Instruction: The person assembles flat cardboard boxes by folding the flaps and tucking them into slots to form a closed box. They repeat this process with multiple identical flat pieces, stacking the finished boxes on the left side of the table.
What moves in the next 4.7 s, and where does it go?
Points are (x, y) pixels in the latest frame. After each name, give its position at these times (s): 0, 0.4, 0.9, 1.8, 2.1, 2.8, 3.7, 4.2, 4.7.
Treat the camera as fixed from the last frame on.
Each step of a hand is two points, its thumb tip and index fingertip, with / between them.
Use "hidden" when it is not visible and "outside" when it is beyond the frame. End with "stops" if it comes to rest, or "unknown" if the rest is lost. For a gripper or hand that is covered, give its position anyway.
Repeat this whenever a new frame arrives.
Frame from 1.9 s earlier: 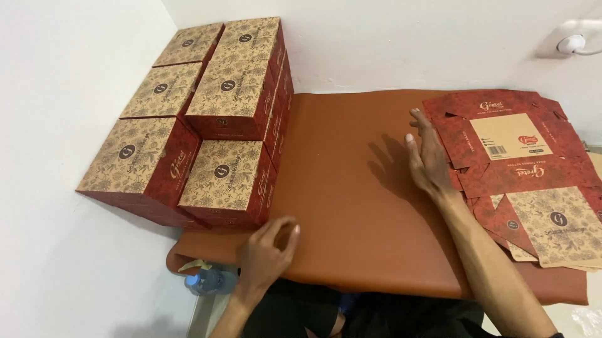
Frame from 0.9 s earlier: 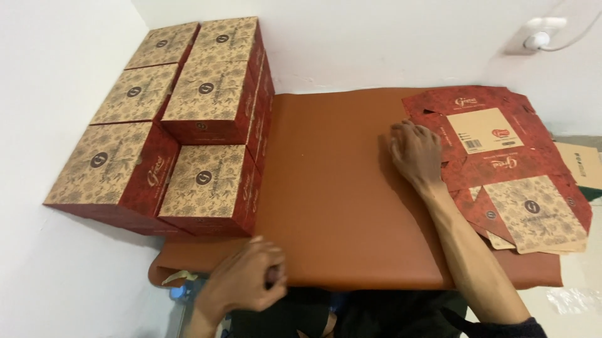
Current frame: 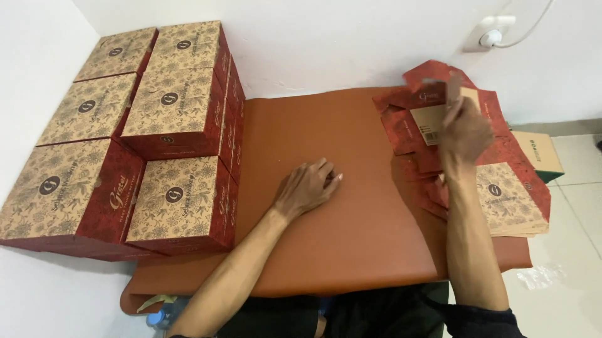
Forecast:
red and tan cardboard box blank: (461, 141) (449, 113) (446, 107) (373, 123) (359, 146) (314, 122) stops
red and tan cardboard box blank: hidden (432, 155) (377, 168) (392, 174) (393, 172) (394, 170) (395, 171) (421, 157) (468, 154)
left hand: (338, 177)/(329, 179) (334, 168)/(329, 155) (360, 205)/(360, 173) (316, 158)/(316, 126) (312, 148)/(295, 127) (273, 138)/(268, 128) stops
right hand: (457, 100)/(451, 117) (500, 63)/(489, 102) (545, 41)/(529, 80) (439, 83)/(420, 78) (427, 77)/(404, 85) (405, 230)/(422, 196) (396, 243)/(393, 215) (459, 205)/(458, 190) (498, 203)/(502, 188)

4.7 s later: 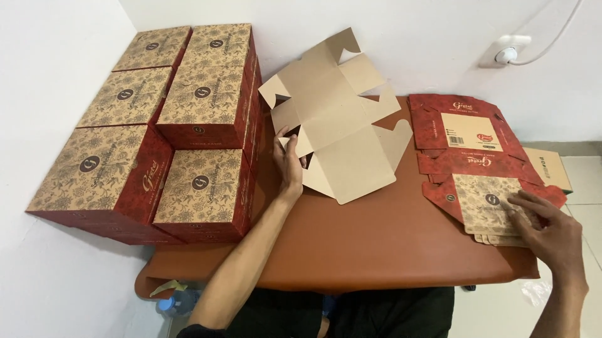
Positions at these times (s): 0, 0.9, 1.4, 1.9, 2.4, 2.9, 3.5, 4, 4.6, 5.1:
red and tan cardboard box blank: (336, 122) (348, 160) (365, 155) (351, 145) stops
left hand: (294, 138)/(291, 129) (309, 154)/(309, 147) (330, 153)/(335, 153) (315, 149)/(300, 125) (346, 179)/(338, 155) (345, 175)/(352, 164) (344, 178)/(352, 175) (315, 153)/(302, 147) (326, 159)/(332, 151) (327, 166)/(319, 169)
right hand: (508, 212)/(512, 199) (403, 195)/(399, 171) (409, 185)/(402, 163) (393, 186)/(383, 166) (373, 162)/(367, 143) (368, 172)/(361, 161) (375, 184)/(369, 174) (369, 186)/(367, 178) (362, 182)/(352, 179) (362, 182)/(353, 180)

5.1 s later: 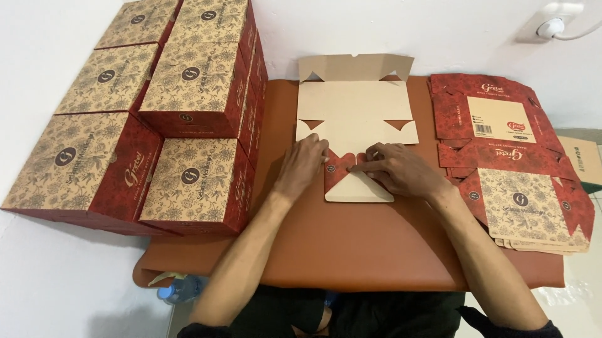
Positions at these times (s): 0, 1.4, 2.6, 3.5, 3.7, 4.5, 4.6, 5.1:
left hand: (330, 156)/(322, 159) (346, 197)/(338, 177) (330, 191)/(329, 175) (342, 172)/(340, 158) (333, 168)/(332, 155) (321, 161)/(306, 138) (321, 160)/(309, 135) (324, 164)/(338, 136)
right hand: (369, 174)/(359, 172) (385, 178)/(378, 167) (377, 195)/(368, 170) (380, 147)/(373, 138) (371, 151)/(367, 146) (380, 149)/(370, 150) (380, 149)/(370, 150) (377, 148)/(357, 148)

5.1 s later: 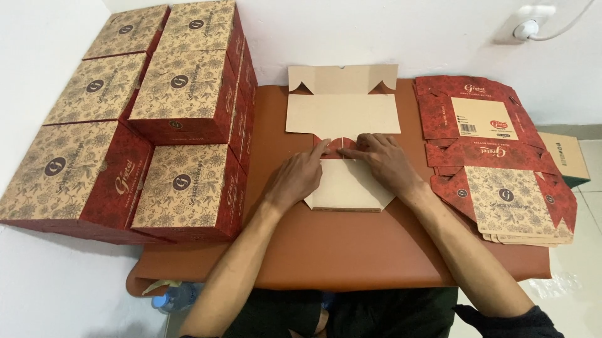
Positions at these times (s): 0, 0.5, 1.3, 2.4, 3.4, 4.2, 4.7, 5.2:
red and tan cardboard box blank: (343, 139) (343, 139) (348, 137) (329, 132) (345, 145) stops
left hand: (315, 167)/(328, 139) (312, 165)/(313, 151) (307, 157)/(298, 128) (316, 143)/(308, 141) (327, 168)/(318, 142) (334, 178)/(326, 147) (329, 178)/(328, 147) (318, 172)/(326, 150)
right hand: (366, 150)/(347, 150) (362, 151)/(346, 152) (385, 144)/(372, 134) (375, 155)/(371, 145) (377, 139)/(381, 126) (344, 182)/(352, 137) (352, 190)/(353, 140) (358, 173)/(357, 136)

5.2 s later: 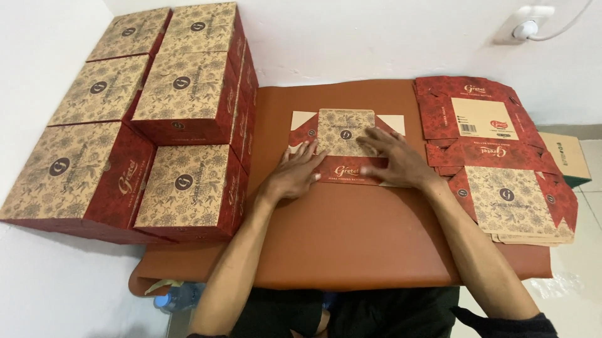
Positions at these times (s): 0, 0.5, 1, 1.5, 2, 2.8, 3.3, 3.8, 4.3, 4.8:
red and tan cardboard box blank: (347, 146) (345, 145) (347, 146) (344, 159) (345, 158) (342, 158) (347, 158) (343, 168) (347, 183) (347, 182)
left hand: (319, 173)/(327, 151) (324, 168)/(304, 134) (299, 134)/(307, 127) (325, 165)/(333, 161) (326, 171)/(337, 163) (337, 176)/(344, 159) (348, 176)/(346, 162) (341, 172)/(339, 166) (340, 182)/(356, 163) (331, 181)/(360, 163)
right hand: (359, 174)/(358, 137) (362, 160)/(370, 116) (393, 142)/(384, 141) (359, 161)/(358, 156) (358, 163)/(356, 159) (365, 163)/(358, 158) (376, 145)/(367, 139) (366, 154)/(363, 146) (358, 171)/(353, 153) (358, 173)/(356, 149)

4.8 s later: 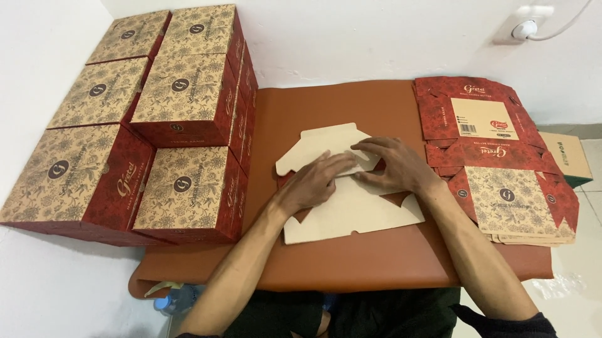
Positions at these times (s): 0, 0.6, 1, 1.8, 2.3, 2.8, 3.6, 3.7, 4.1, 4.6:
red and tan cardboard box blank: (346, 183) (347, 165) (344, 158) (346, 158) (340, 154) stops
left hand: (330, 182)/(359, 163) (353, 214)/(353, 180) (340, 200)/(350, 166) (338, 200)/(348, 171) (338, 200)/(350, 171) (340, 200)/(351, 168) (355, 204)/(348, 168) (354, 204)/(348, 168) (352, 204)/(349, 169) (349, 184)/(339, 170)
right hand: (358, 174)/(355, 150) (382, 137)/(381, 112) (387, 134)/(392, 116) (389, 130)/(397, 139) (393, 123)/(403, 112) (373, 138)/(375, 107) (354, 164)/(337, 145) (361, 155)/(342, 144) (356, 160)/(347, 152) (353, 166)/(343, 156)

